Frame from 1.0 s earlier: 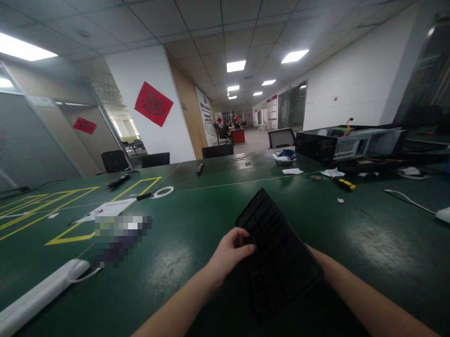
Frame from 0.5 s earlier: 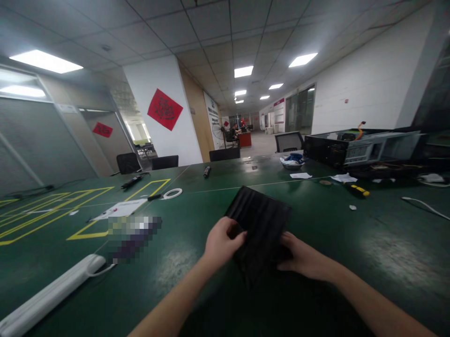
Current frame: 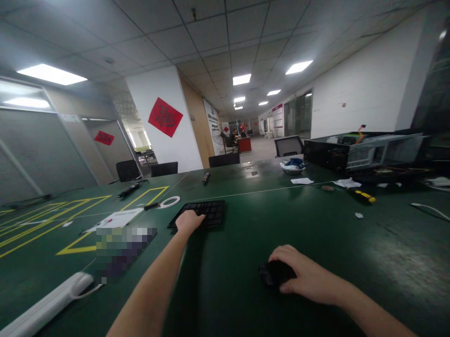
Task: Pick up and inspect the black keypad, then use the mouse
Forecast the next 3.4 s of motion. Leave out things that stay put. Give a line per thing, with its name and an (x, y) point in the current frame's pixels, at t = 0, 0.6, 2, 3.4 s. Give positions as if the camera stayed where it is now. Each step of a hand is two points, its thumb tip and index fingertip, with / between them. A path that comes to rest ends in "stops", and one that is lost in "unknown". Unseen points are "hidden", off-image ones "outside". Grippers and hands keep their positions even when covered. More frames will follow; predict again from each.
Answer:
black computer mouse: (276, 273) (277, 273) (375, 233) (287, 231)
left hand: (205, 215)/(196, 219) (185, 254)/(192, 250) (197, 252)/(193, 249) (199, 216)/(193, 218)
right hand: (286, 294)/(272, 269) (284, 293)/(272, 268) (374, 231)/(388, 221) (285, 237)/(287, 224)

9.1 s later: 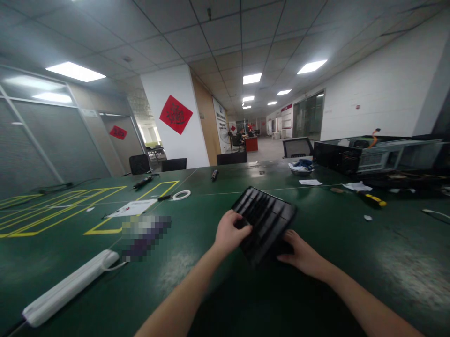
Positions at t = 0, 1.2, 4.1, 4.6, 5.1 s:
black keypad: (263, 223) (200, 207) stops
black computer mouse: (284, 248) (276, 248) (319, 221) (316, 221) (314, 220)
left hand: (247, 225)/(241, 222) (196, 240)/(192, 239) (190, 247)/(186, 247) (182, 201)/(184, 202) (203, 202)/(200, 201)
right hand: (279, 258)/(271, 240) (277, 259)/(271, 242) (317, 223)/(315, 218) stops

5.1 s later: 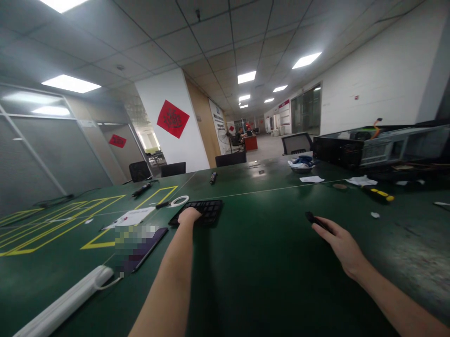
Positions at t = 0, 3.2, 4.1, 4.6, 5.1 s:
black keypad: (200, 213) (298, 267) (299, 267) (299, 265) (274, 243)
black computer mouse: (317, 222) hidden hidden hidden (296, 271)
left hand: (201, 208)/(198, 207) (271, 252)/(271, 260) (268, 259)/(277, 256) (275, 264)/(270, 250) (255, 243)/(249, 235)

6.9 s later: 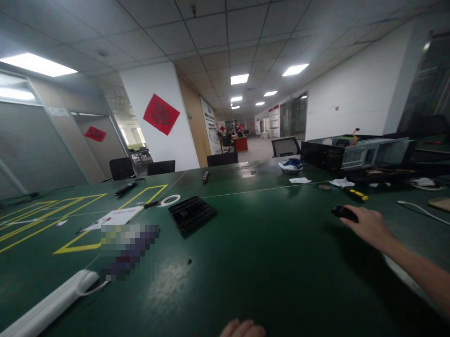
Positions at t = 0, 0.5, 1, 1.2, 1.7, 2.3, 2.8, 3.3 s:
black keypad: (192, 215) (192, 215) (192, 215) (192, 215) (192, 215) (194, 214) (200, 209) (270, 239)
black computer mouse: (345, 213) (351, 220) (297, 223) (290, 230) (288, 232) (288, 232) (287, 232) (293, 242)
tiny black USB receiver: (189, 261) (189, 261) (189, 261) (201, 256) (189, 238) hidden hidden hidden
right hand: (342, 216)/(345, 206) (352, 215)/(366, 204) (295, 226)/(301, 212) (290, 234)/(293, 218) (288, 235)/(291, 219) (288, 235)/(289, 220) (287, 235)/(288, 221) (282, 246)/(275, 228)

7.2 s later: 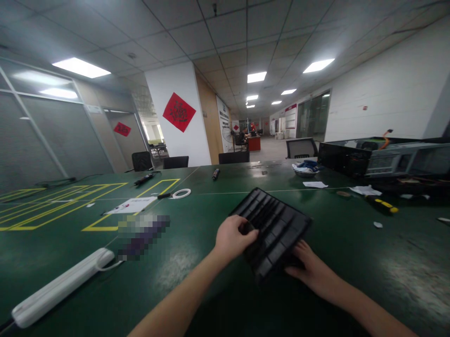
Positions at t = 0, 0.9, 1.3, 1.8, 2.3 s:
black keypad: (271, 231) (203, 207) stops
black computer mouse: hidden (282, 261) (290, 247) (383, 237) (376, 239)
left hand: (254, 231)/(246, 227) (212, 227)/(222, 221) (229, 240)/(229, 235) (230, 244)/(224, 253) outside

